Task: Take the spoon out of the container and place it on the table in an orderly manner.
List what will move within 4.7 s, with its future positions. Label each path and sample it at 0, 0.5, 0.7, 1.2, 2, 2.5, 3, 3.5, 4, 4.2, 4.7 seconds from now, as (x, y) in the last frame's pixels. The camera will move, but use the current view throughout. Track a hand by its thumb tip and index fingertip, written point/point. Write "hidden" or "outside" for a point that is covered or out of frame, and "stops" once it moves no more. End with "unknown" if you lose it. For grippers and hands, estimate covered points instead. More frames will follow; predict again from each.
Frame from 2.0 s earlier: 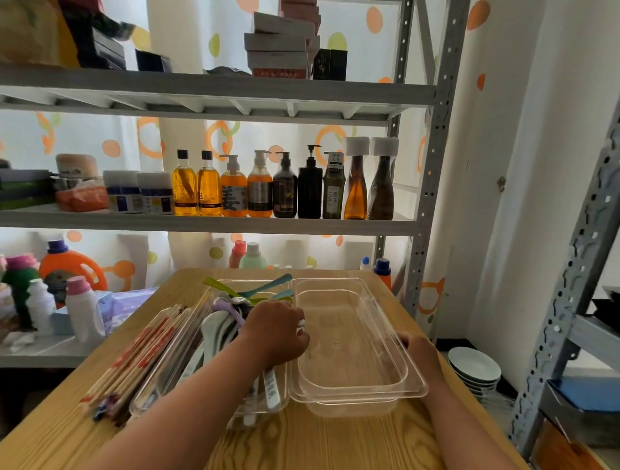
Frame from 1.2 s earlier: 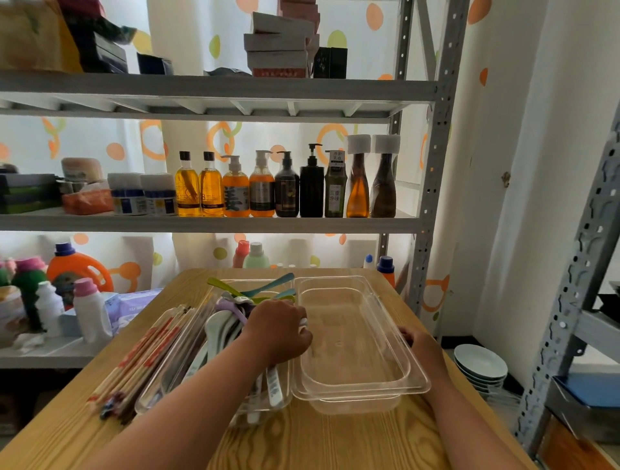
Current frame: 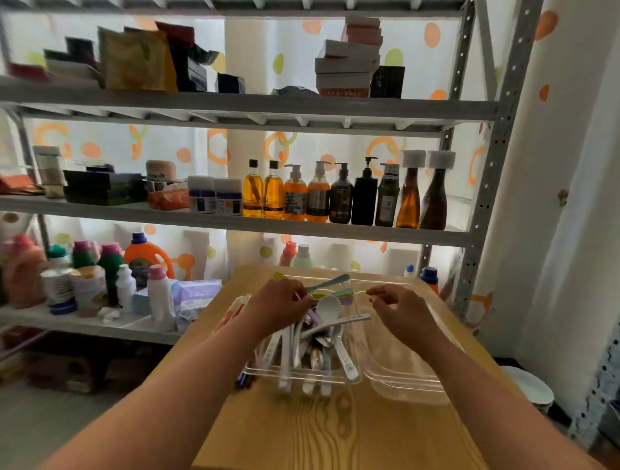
left hand: (310, 294)/(307, 299) (292, 332)/(286, 326) (323, 354)/(310, 349) (313, 358)/(302, 350) (289, 315)/(288, 307) (299, 286)/(296, 285) (335, 351)/(336, 346) (306, 356)/(303, 345) (313, 338)/(303, 327) (311, 337)/(303, 322) (316, 342)/(318, 334)
right hand: (371, 295)/(365, 288) (348, 305)/(341, 301) (352, 308)/(345, 306) (357, 313)/(348, 311) (329, 323)/(321, 320) (342, 316)/(335, 313) (358, 307)/(351, 305) (351, 305)/(343, 303) (352, 311)/(345, 308) stops

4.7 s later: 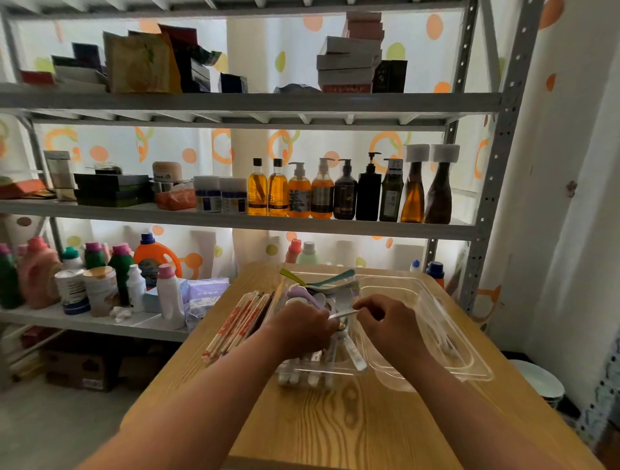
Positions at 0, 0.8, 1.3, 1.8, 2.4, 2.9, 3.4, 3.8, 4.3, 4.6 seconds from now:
small white spoon: hidden (322, 279) (372, 276) (403, 278) (464, 298) (453, 315) (450, 321) (448, 321) (448, 323) (445, 318)
left hand: (322, 335)/(324, 327) (336, 266)/(327, 264) (378, 270)/(369, 269) (416, 323)/(411, 305) (404, 324)/(401, 311) (387, 321)/(383, 313) (385, 320)/(382, 319) (385, 322)/(382, 321) (384, 319)/(383, 320) (388, 313)/(390, 309)
right hand: (360, 305)/(353, 303) (365, 304)/(357, 302) (383, 283)/(369, 288) (406, 291)/(393, 288) (469, 316)/(465, 315) (459, 330)/(458, 335) (449, 339)/(449, 337) (441, 336)/(446, 334) (443, 339)/(449, 323) (451, 333)/(453, 326)

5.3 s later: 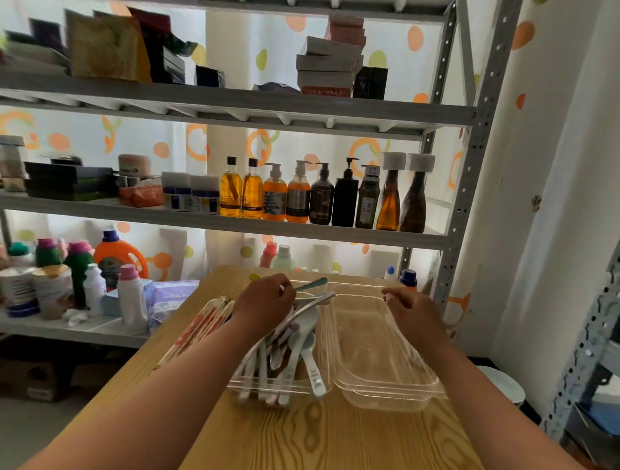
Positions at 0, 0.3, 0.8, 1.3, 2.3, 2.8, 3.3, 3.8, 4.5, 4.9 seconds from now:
small white spoon: hidden hidden hidden hidden hidden hidden hidden hidden (344, 285) (370, 302)
left hand: (292, 283)/(291, 288) (304, 315)/(294, 324) (300, 348)/(310, 341) (288, 346)/(296, 336) (299, 361)/(283, 347) (288, 354)/(278, 342) (287, 354)/(274, 340) (304, 312)/(297, 299) (342, 285)/(345, 264) (362, 354)/(393, 341)
right hand: (389, 293)/(381, 288) (347, 298)/(340, 293) (319, 313)/(311, 306) (292, 346)/(291, 344) (306, 334)/(306, 338) (312, 341)/(308, 340) (321, 334)/(315, 333) (327, 327)/(324, 329) (350, 318)/(342, 324) (374, 313)/(366, 324)

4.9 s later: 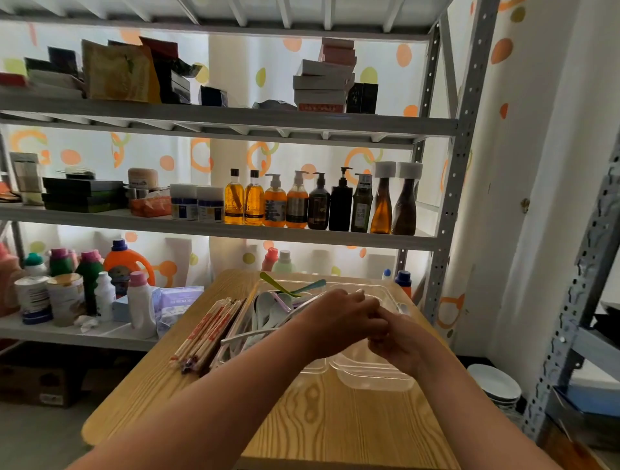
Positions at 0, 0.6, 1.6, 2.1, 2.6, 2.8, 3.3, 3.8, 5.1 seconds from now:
small white spoon: (360, 295) (423, 319) (405, 315) (406, 316) (405, 314) (405, 314) (406, 314) (404, 314) hidden
long pale green spoon: (250, 334) (250, 334) (250, 334) (250, 334) (250, 334) (250, 334) (250, 334) (250, 334) (268, 332)
left hand: (354, 340)/(381, 327) (347, 343)/(372, 332) (353, 343)/(365, 347) (354, 345)/(366, 347) (353, 344)/(366, 348) (353, 344)/(365, 347) (353, 344)/(365, 348) (353, 344)/(365, 348) (266, 338)/(262, 327)
right hand: (364, 304)/(358, 313) (421, 325)/(418, 332) (398, 336)/(401, 344) (403, 335)/(396, 319) (398, 332)/(397, 317) (398, 337)/(397, 324) (398, 334)/(398, 320) (403, 333)/(402, 317) (316, 320)/(306, 316)

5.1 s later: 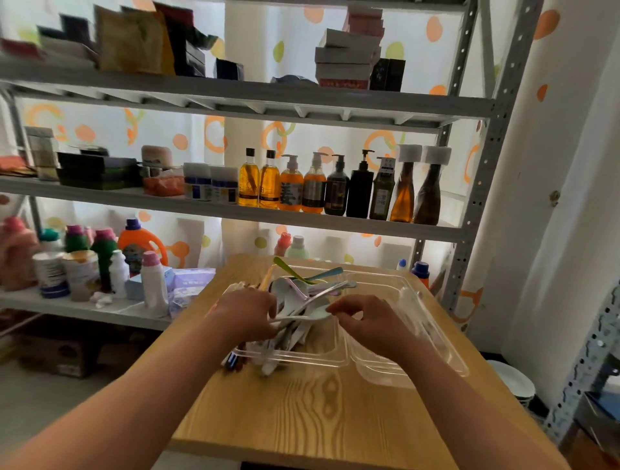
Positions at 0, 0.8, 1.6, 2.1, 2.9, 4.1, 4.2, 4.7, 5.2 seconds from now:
small white spoon: hidden hidden hidden hidden (353, 290) (446, 302) (440, 304) (426, 308) (424, 309)
long pale green spoon: (282, 319) hidden (259, 321) (266, 289) (267, 306) stops
left hand: (281, 325)/(277, 314) (307, 318)/(315, 298) (305, 321)/(303, 294) (308, 296)/(302, 290) (335, 296)/(343, 280) (365, 334)/(388, 328) (365, 335)/(390, 327) (364, 335)/(389, 329) (363, 337)/(388, 332)
right hand: (335, 310)/(324, 305) (331, 322)/(319, 317) (329, 324)/(315, 319) (330, 324)/(319, 318) (350, 288)/(335, 294) (450, 313)/(446, 314) (444, 318)/(441, 317) (434, 319)/(431, 321) (417, 327)/(419, 321)

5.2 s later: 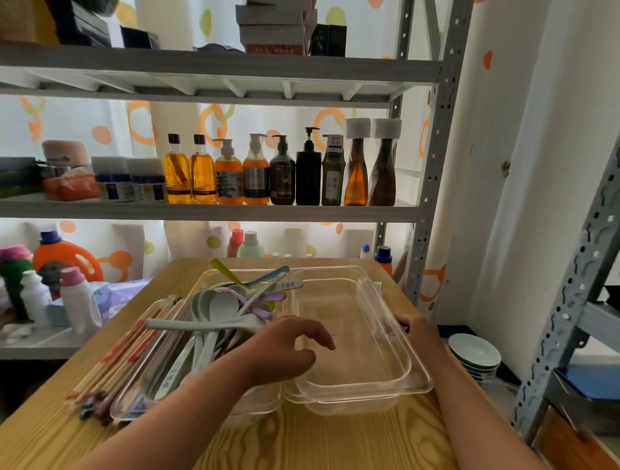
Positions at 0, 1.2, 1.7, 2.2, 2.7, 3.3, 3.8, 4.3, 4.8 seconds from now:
long pale green spoon: (205, 326) (205, 326) (205, 326) (223, 320) hidden hidden hidden hidden hidden
left hand: (310, 354)/(339, 344) (306, 350)/(336, 340) (310, 311)/(321, 308) (194, 306)/(175, 313) (221, 348)/(226, 347) (197, 366)/(213, 337) (195, 362)/(203, 327) (181, 309)/(185, 258) (167, 287)/(155, 276)
right hand: (378, 325)/(380, 317) (388, 320)/(389, 308) (389, 290)/(378, 283) (298, 308)/(283, 303) (263, 328)/(250, 321) (233, 341)/(222, 339) (230, 347)/(217, 346) (236, 338)/(228, 336) (237, 336)/(227, 337)

